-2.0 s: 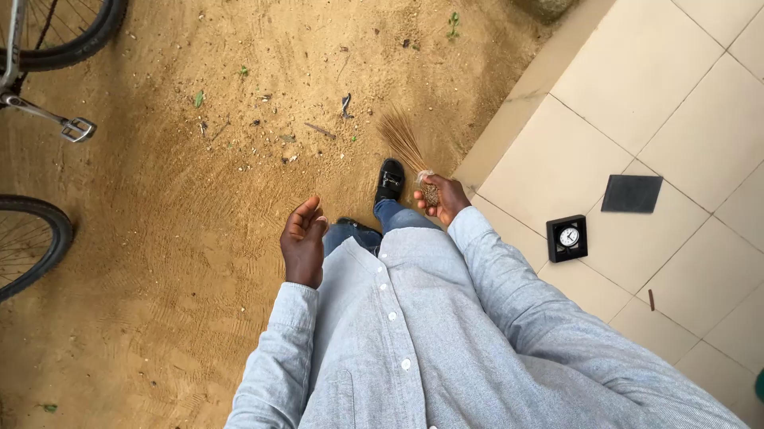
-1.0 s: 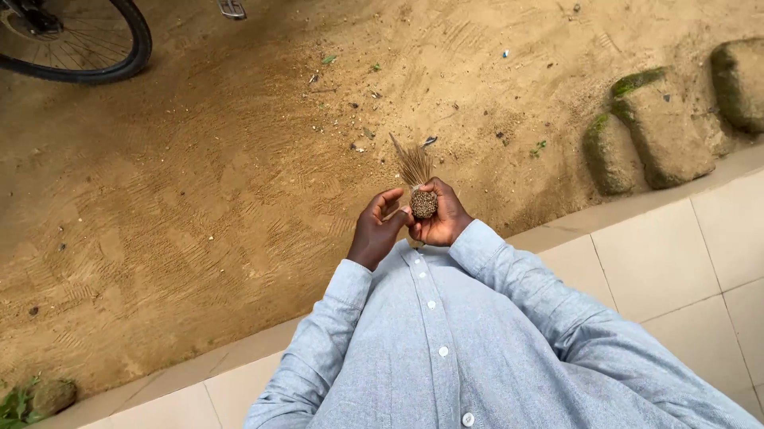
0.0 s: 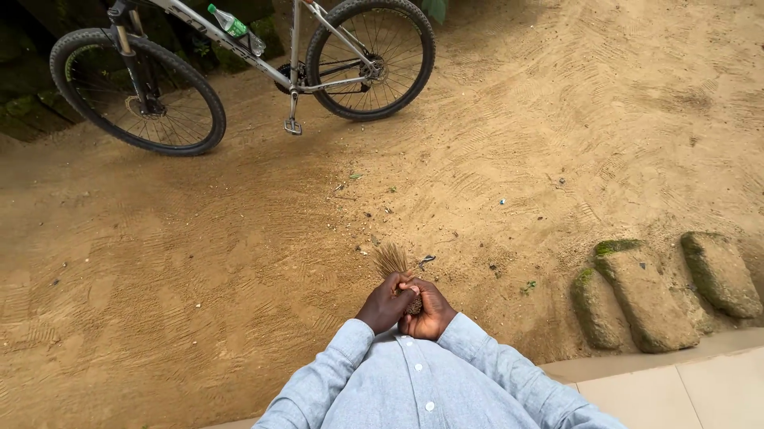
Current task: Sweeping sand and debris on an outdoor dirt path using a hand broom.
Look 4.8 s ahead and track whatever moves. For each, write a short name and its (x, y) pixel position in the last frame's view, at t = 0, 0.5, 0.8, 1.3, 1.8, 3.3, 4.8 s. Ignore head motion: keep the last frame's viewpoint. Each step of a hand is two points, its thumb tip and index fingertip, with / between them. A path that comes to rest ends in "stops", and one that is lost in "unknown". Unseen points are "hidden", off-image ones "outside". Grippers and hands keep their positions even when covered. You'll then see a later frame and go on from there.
brown straw hand broom: (395, 268) (390, 274) (388, 272) (386, 281) (381, 288) (388, 275) (380, 285)
left hand: (414, 290)/(409, 283) (414, 305)/(414, 297) (411, 307)/(412, 297) (413, 316)/(410, 303) (415, 318)/(411, 308) (385, 291)/(370, 272) (387, 292)/(375, 287)
right hand: (404, 283)/(401, 288) (405, 291)/(398, 296) (403, 293)/(396, 299) (403, 299)/(394, 304) (405, 303)/(397, 306) (395, 291)/(387, 295) (406, 310)/(404, 307)

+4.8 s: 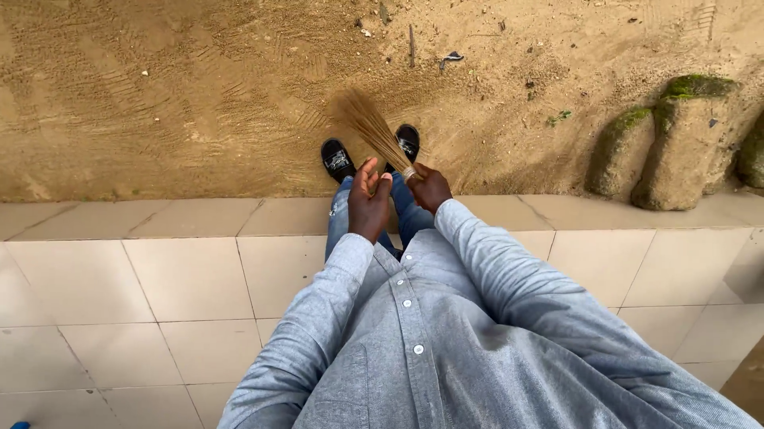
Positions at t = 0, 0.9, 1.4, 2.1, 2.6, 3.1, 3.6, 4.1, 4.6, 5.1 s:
brown straw hand broom: (380, 137) (372, 123) (404, 87) (385, 12) outside outside outside outside outside outside
left hand: (388, 176)/(374, 158) (397, 174)/(378, 152) (392, 167)/(373, 145) (324, 72)/(305, 52) (283, 28)/(266, 7) outside outside outside outside outside
right hand: (408, 180)/(407, 169) (405, 154)/(412, 136) (409, 132)/(427, 115) (367, 85)/(392, 65) (422, 37)/(436, 36) (314, 15)/outside outside outside outside outside

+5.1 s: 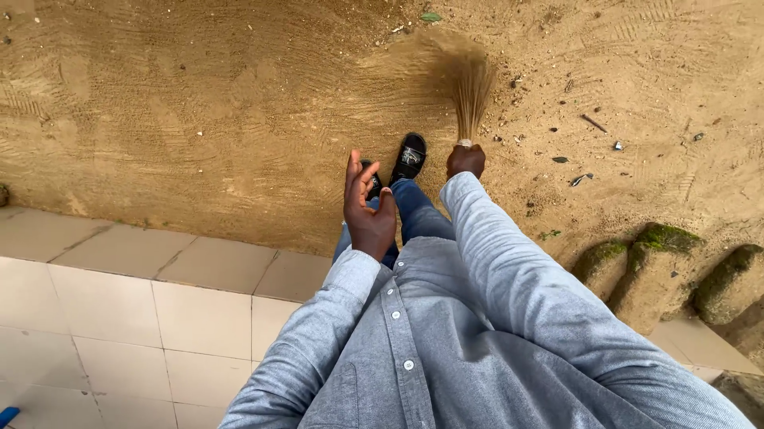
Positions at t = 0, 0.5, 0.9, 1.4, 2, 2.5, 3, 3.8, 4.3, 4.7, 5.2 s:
brown straw hand broom: (469, 105) (386, 97) (469, 68) (401, 49) (480, 53) (529, 147) (455, 119) (418, 54) (408, 25) (419, 4) (425, 6)
left hand: (386, 190)/(371, 162) (401, 176)/(390, 147) (375, 157)/(365, 130) (379, 112)/(365, 74) (375, 124)/(365, 94) (389, 167)/(385, 138) (407, 158)/(405, 125) (311, 59)/(312, 30) (313, 34)/(326, 64) (377, 61)/(388, 38) (415, 70)/(425, 37)
right hand: (462, 144)/(462, 152) (405, 150)/(418, 137) (460, 118)/(470, 118) (408, 111)/(426, 97) (452, 125)/(477, 117) (501, 173)/(506, 181) (496, 145)/(473, 146) (435, 92)/(413, 99) (438, 46)/(397, 66) (405, 50)/(384, 57) (418, 45)/(401, 56)

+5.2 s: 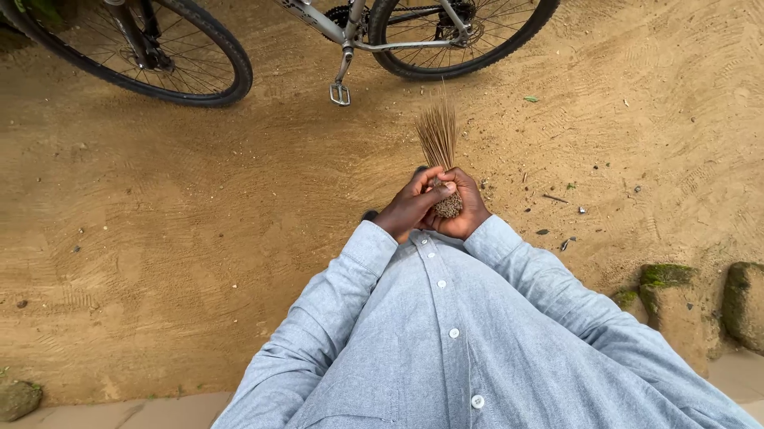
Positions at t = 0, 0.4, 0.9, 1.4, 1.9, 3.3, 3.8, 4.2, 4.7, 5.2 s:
brown straw hand broom: (441, 155) (441, 144) (433, 143) (433, 152) (433, 152) (417, 133) (393, 123) (457, 111) (408, 111) (501, 102)
left hand: (447, 186)/(441, 169) (448, 179)/(449, 152) (450, 187)/(446, 159) (449, 192)/(446, 167) (453, 190)/(446, 166) (425, 157)/(394, 159) (429, 136)/(403, 135) (440, 112)/(414, 106) (445, 114)/(422, 107) (447, 107)/(423, 99)
right hand: (441, 174)/(433, 181) (449, 157)/(436, 172) (443, 160)/(435, 172) (438, 165)/(428, 177) (440, 168)/(432, 178) (428, 164)/(421, 173) (413, 144)/(408, 145) (472, 137)/(471, 136) (433, 138)/(432, 134) (473, 129)/(489, 132)

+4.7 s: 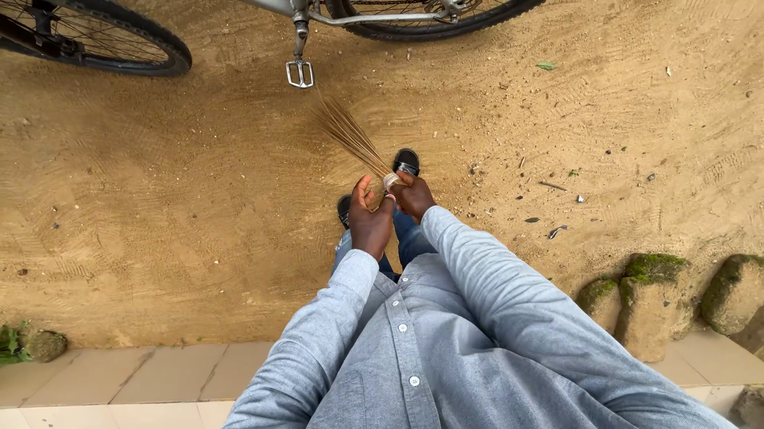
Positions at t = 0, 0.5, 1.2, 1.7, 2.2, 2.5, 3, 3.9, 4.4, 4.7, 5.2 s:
brown straw hand broom: (364, 149) (481, 135) (489, 105) (482, 108) (448, 140) (515, 135) (506, 162) (506, 103) (592, 92) (554, 111) (481, 127)
left hand: (392, 197)/(367, 177) (392, 192)/(368, 171) (402, 186)/(380, 163) (417, 173)/(396, 149) (436, 171)/(421, 145) (438, 174)/(421, 150) (448, 171)/(433, 147) (452, 168)/(439, 143) (443, 151)/(436, 125) (454, 121)/(456, 96) (477, 80)/(479, 62)
right hand: (391, 189)/(395, 173) (444, 170)/(465, 169) (457, 149)/(481, 143) (476, 148)/(488, 148) (473, 186)/(484, 172) (496, 175)/(504, 176) (494, 197)/(503, 200) (492, 149)/(501, 146) (540, 125)/(563, 133) (527, 150)/(521, 150) (496, 153)/(479, 147)

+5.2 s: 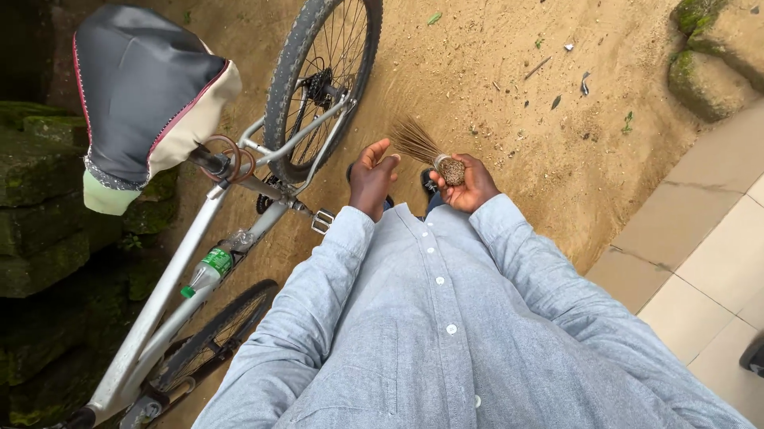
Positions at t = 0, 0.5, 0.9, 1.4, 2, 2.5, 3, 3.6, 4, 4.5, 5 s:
brown straw hand broom: (430, 154) (427, 146) (444, 125) (453, 120) (462, 120) (446, 122) (434, 135) (422, 121) (416, 103) (433, 39) (442, 68)
left hand: (396, 157)/(386, 142) (390, 155)/(384, 139) (392, 140)/(388, 125) (402, 139)/(397, 122) (407, 139)/(404, 120) (394, 141)/(392, 123) (387, 149)/(385, 133) (383, 142)/(379, 117) (410, 112)/(403, 89) (426, 108)/(417, 96) (450, 78)/(442, 66)
right hand: (454, 155)/(442, 163) (451, 140)/(436, 151) (465, 114)/(443, 135) (467, 117)/(445, 135) (466, 122)/(447, 133) (454, 125)/(445, 136) (443, 141)/(432, 153) (444, 128)/(439, 138) (436, 125)/(433, 120) (465, 53)/(464, 44) (477, 93)/(477, 77)

